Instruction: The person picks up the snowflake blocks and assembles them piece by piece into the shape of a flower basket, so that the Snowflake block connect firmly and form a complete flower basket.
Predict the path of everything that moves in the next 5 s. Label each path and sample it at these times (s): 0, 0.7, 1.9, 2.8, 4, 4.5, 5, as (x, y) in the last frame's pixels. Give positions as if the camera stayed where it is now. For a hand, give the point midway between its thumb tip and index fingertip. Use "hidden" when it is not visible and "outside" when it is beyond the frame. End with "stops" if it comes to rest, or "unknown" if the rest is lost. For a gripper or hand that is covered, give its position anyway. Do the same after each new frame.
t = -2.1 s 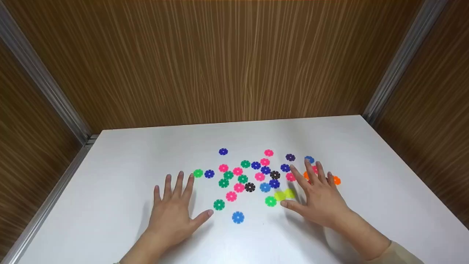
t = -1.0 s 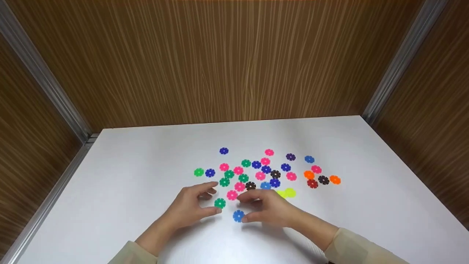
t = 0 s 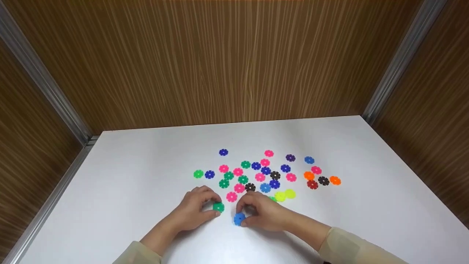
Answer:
teal green snowflake block: (218, 208) (231, 205) (242, 207) (233, 203) (241, 204) (239, 202) (229, 201)
light blue snowflake block: (240, 219) (245, 203) (251, 204) (240, 196) (246, 195) (242, 194) (232, 192)
bright green snowflake block: (273, 199) hidden hidden (270, 200) (252, 200) (249, 199) (238, 197)
left hand: (226, 205) (238, 202) (249, 205) (241, 202) (248, 203) (245, 201) (236, 199)
right hand: (243, 217) (250, 201) (256, 203) (270, 198) (256, 200) (262, 196) (284, 194)

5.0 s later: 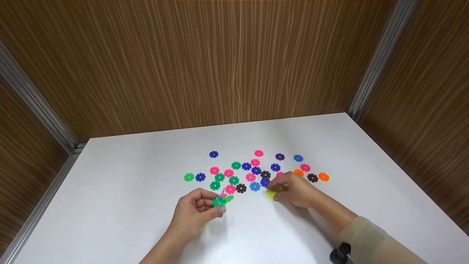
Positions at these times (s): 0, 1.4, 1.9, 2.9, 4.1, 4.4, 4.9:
teal green snowflake block: (219, 202) (232, 200) (234, 200) (238, 212) stops
light blue snowflake block: (222, 194) (229, 193) (231, 191) (230, 204) (226, 210) stops
bright green snowflake block: (229, 198) (238, 193) (240, 193) (236, 200) (231, 204) stops
yellow snowflake block: (271, 195) (245, 197) (245, 198) (245, 202) (238, 204) (241, 203) (241, 201)
yellow snowflake block: (281, 189) hidden hidden hidden (256, 202) (249, 206) (248, 205)
left hand: (226, 200) (237, 195) (238, 195) (242, 208) (234, 209) (238, 208) (241, 211)
right hand: (274, 193) (251, 196) (250, 197) (254, 197) (261, 201) (253, 205) (253, 203)

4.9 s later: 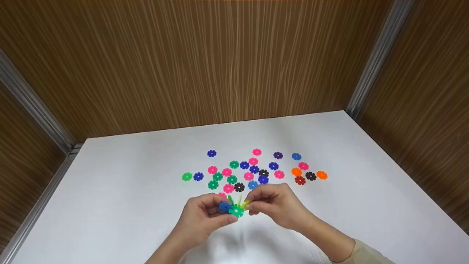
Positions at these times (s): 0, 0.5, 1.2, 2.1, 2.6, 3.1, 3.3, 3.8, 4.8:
teal green snowflake block: (237, 210) (238, 211) (240, 210) (236, 207) (237, 210) (237, 213) (239, 213) (236, 210) (222, 205)
light blue snowflake block: (225, 208) (225, 208) (228, 207) (223, 204) (224, 207) (225, 209) (227, 209) (223, 207) (210, 203)
bright green snowflake block: (230, 200) (230, 200) (234, 199) (229, 197) (229, 199) (231, 201) (232, 202) (230, 199) (215, 196)
yellow snowflake block: (239, 200) (239, 200) (242, 200) (238, 196) (239, 198) (240, 203) (242, 202) (239, 199) (223, 195)
yellow snowflake block: (245, 204) (247, 205) (249, 205) (247, 202) (246, 204) (244, 209) (246, 208) (246, 204) (230, 198)
left hand: (238, 211) (238, 211) (239, 210) (236, 207) (237, 211) (238, 212) (238, 211) (236, 210) (223, 204)
right hand: (250, 203) (250, 204) (251, 204) (252, 200) (249, 204) (248, 208) (249, 207) (249, 204) (262, 179)

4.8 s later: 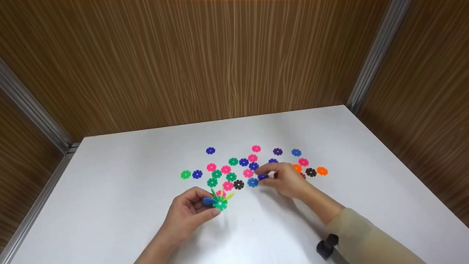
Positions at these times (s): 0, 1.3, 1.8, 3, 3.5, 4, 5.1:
teal green snowflake block: (221, 203) (222, 202) (227, 202) (227, 206) (215, 196) (205, 191) (218, 201)
light blue snowflake block: (209, 202) (211, 202) (217, 206) (216, 207) (205, 198) (196, 194) (211, 204)
bright green snowflake block: (214, 194) (213, 195) (217, 200) (217, 200) (205, 192) (195, 188) (208, 200)
yellow snowflake block: (222, 194) (219, 192) (222, 194) (221, 197) (209, 187) (199, 184) (210, 196)
yellow snowflake block: (229, 197) (224, 193) (229, 192) (230, 196) (217, 187) (207, 182) (216, 192)
light blue snowflake block: (253, 182) (250, 190) (236, 197) (234, 201) (222, 190) (212, 185) (221, 192)
dark brown snowflake block: (238, 185) (238, 185) (238, 185) (238, 185) (238, 185) (238, 186) (226, 197)
left hand: (222, 202) (220, 199) (227, 195) (230, 198) (218, 188) (209, 184) (223, 197)
right hand: (261, 176) (252, 192) (240, 196) (240, 198) (238, 187) (242, 185) (230, 196)

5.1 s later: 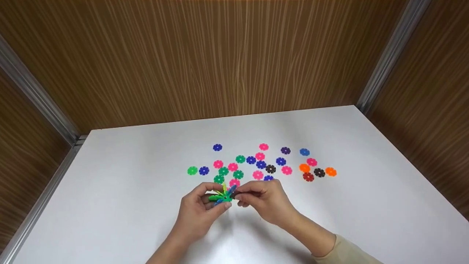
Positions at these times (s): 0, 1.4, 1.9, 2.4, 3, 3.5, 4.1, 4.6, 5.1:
teal green snowflake block: (226, 198) (211, 187) (221, 191) (224, 190) (225, 191) (224, 191) (221, 191) (208, 183) (211, 184)
light blue snowflake block: (219, 201) (204, 191) (216, 195) (221, 200) (224, 201) (224, 202) (225, 199) (213, 190) (215, 192)
bright green snowflake block: (215, 197) (199, 189) (210, 194) (214, 195) (217, 196) (217, 196) (217, 194) (204, 187) (206, 189)
yellow snowflake block: (218, 193) (201, 183) (211, 188) (214, 189) (214, 191) (214, 193) (210, 193) (198, 186) (201, 188)
yellow snowflake block: (224, 189) (206, 180) (216, 184) (218, 183) (218, 188) (217, 184) (212, 186) (199, 179) (201, 181)
light blue snowflake block: (232, 190) (214, 177) (222, 181) (224, 180) (226, 181) (225, 181) (214, 177) (205, 175) (207, 177)
dark brown snowflake block: (234, 194) (219, 181) (229, 184) (232, 182) (232, 183) (232, 183) (226, 179) (210, 171) (213, 173)
pink snowflake block: hidden (226, 193) (232, 189) (235, 188) (235, 188) (234, 188) (231, 185) (216, 175) (218, 177)
pink snowflake block: (234, 183) (234, 183) hidden hidden hidden hidden hidden (235, 184) (240, 191)
left hand: (231, 194) (213, 182) (226, 184) (225, 185) (228, 191) (226, 189) (223, 187) (210, 181) (213, 182)
right hand: (238, 194) (228, 190) (234, 190) (237, 188) (237, 189) (235, 189) (239, 182) (237, 182) (240, 190)

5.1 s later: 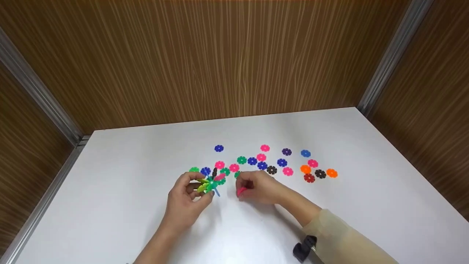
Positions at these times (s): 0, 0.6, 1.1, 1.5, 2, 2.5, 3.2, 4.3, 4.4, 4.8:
teal green snowflake block: (213, 185) (226, 188) (227, 190) (228, 192) (231, 195) (229, 193) (229, 192) (230, 202) (226, 200) (221, 202)
light blue snowflake block: (217, 192) (233, 196) (234, 199) (236, 199) (239, 201) (238, 200) (238, 198) (241, 203) (237, 201) (229, 210)
bright green snowflake block: (208, 189) (224, 198) (225, 201) (227, 202) (231, 205) (229, 204) (230, 202) (236, 211) (229, 206) (221, 214)
yellow snowflake block: (202, 188) (218, 194) (219, 195) (220, 196) (223, 198) (222, 196) (222, 195) (227, 213) (223, 210) (213, 211)
yellow snowflake block: (203, 181) (215, 188) (218, 188) (218, 191) (221, 194) (219, 193) (219, 192) hidden hidden hidden
light blue snowflake block: (209, 177) (218, 181) (220, 181) (221, 184) (223, 187) (221, 186) (221, 185) (216, 198) (212, 195) (211, 193)
dark brown snowflake block: (215, 173) (225, 177) (227, 179) (227, 180) (230, 184) (229, 182) (228, 181) hidden hidden hidden
pink snowflake block: (220, 177) (232, 180) (234, 182) (234, 183) (237, 185) (236, 184) (235, 182) (230, 190) (227, 188) (228, 193)
pink snowflake block: (241, 191) (238, 187) (237, 189) (237, 188) (238, 190) (238, 190) (238, 189) (238, 194) (234, 192) (232, 201)
left hand: (214, 182) (225, 189) (228, 190) (229, 192) (232, 194) (231, 192) (231, 192) (231, 187) stops
right hand: (242, 190) (240, 185) (239, 187) (241, 188) (243, 192) (241, 190) (242, 188) (244, 188) (248, 183) (258, 183)

